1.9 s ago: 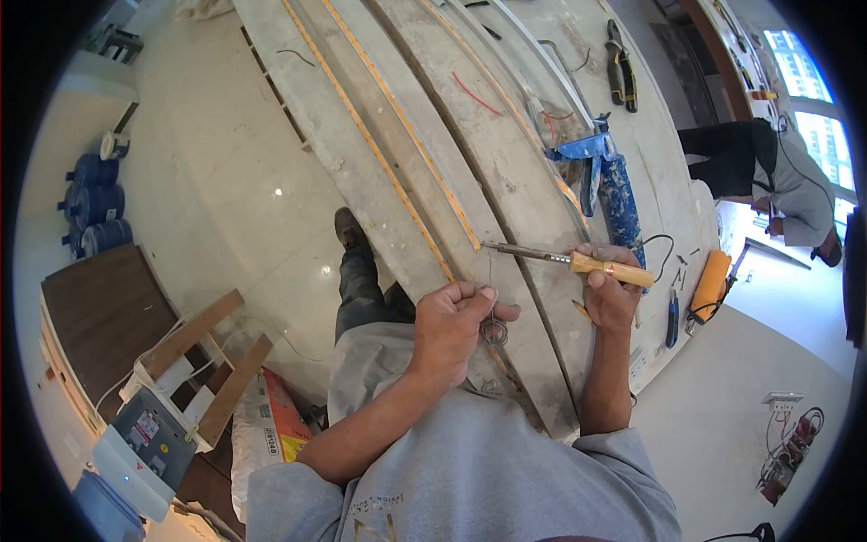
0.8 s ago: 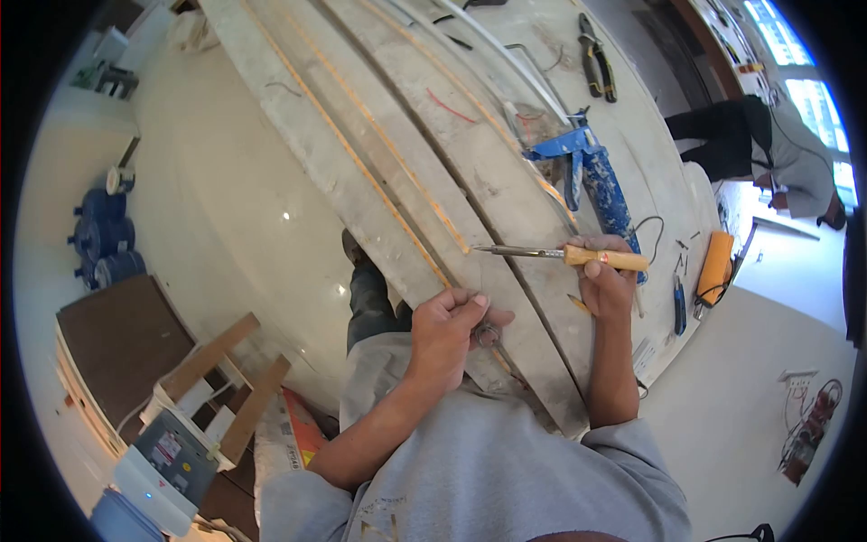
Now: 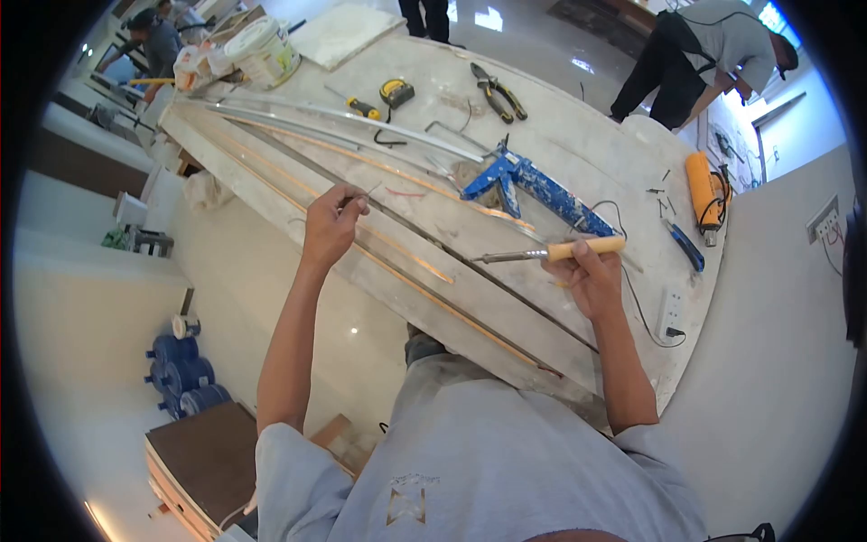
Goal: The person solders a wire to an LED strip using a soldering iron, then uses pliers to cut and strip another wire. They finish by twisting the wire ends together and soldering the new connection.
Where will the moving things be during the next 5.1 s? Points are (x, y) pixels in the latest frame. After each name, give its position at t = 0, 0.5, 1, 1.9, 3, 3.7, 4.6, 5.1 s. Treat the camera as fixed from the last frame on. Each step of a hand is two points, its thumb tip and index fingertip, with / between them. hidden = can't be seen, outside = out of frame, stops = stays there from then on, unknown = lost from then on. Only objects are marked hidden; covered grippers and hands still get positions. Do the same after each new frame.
wooden-handled soldering iron: (553, 252) (551, 249) (565, 248) (536, 241) (523, 250) stops
coil of solder wire: (349, 205) (354, 187) (358, 171) stops
short red wire: (404, 194) (404, 194) (426, 229) (471, 300) (470, 287) stops
left hand: (360, 198)/(364, 196) (376, 168)/(379, 164) (393, 195)/(391, 193) (465, 307)/(472, 308) (461, 293)/(472, 295) stops
right hand: (580, 241)/(570, 236) (582, 244)/(572, 240) (596, 246)/(585, 239) (559, 226)/(544, 223) (540, 243)/(533, 231) stops

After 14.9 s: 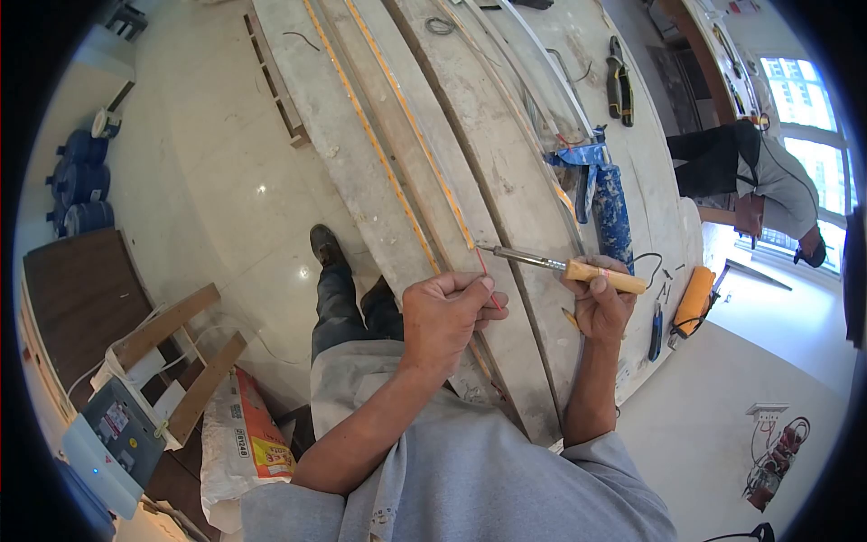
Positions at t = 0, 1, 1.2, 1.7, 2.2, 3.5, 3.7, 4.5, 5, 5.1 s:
short red wire: (482, 263) (483, 263) (482, 265) (481, 265) (481, 266) (483, 266) (483, 266) (487, 279) stops
left hand: (491, 275)/(493, 280) (495, 277)/(493, 286) (493, 276)/(491, 284) (495, 277)/(491, 280) (494, 276)/(493, 281) (495, 275)/(494, 282) (497, 277)/(494, 282) (506, 301)/(501, 306) (447, 340)/(446, 337) (397, 337)/(395, 332)

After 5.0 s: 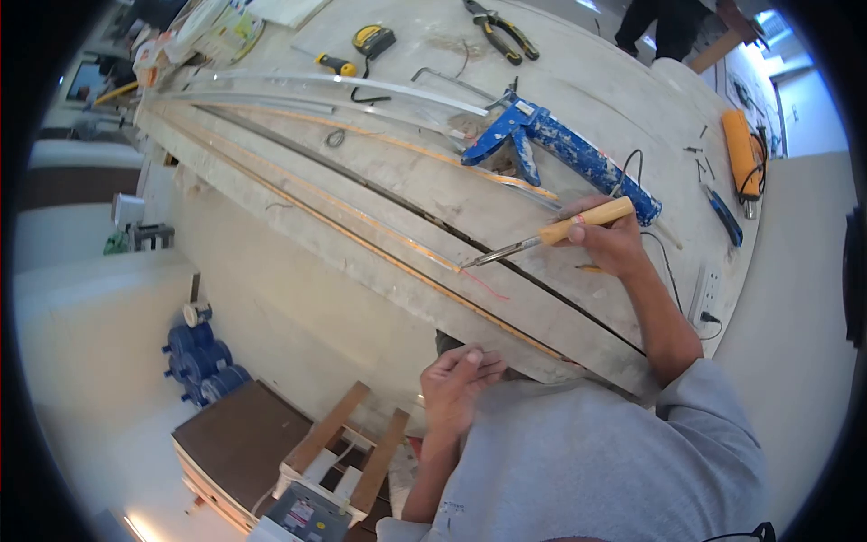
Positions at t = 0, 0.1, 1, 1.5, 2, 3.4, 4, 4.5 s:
wooden-handled soldering iron: (547, 236) (549, 235) (646, 231) (657, 353) (652, 371) (742, 265) (606, 62) (564, 57)
short red wire: (485, 285) (485, 285) (485, 285) (485, 285) (493, 285) (475, 176) (495, 124) (511, 124)
LED strip in aluminium channel: (317, 191) (317, 191) (317, 191) (317, 191) (299, 180) (192, 100) stops
left hand: (472, 348)/(481, 344) (448, 360)/(453, 356) (399, 261)/(410, 233) (403, 249)/(412, 236) (403, 240)/(406, 233) (233, 131)/(236, 96) (249, 88)/(263, 57) (261, 81)/(262, 51)
right hand: (572, 229)/(566, 210) (574, 228)/(569, 209) (696, 235)/(675, 211) (690, 386)/(687, 356) (680, 405)/(681, 379) (756, 342)/(772, 307) (643, 36)/(625, 68) (570, 19)/(578, 56)

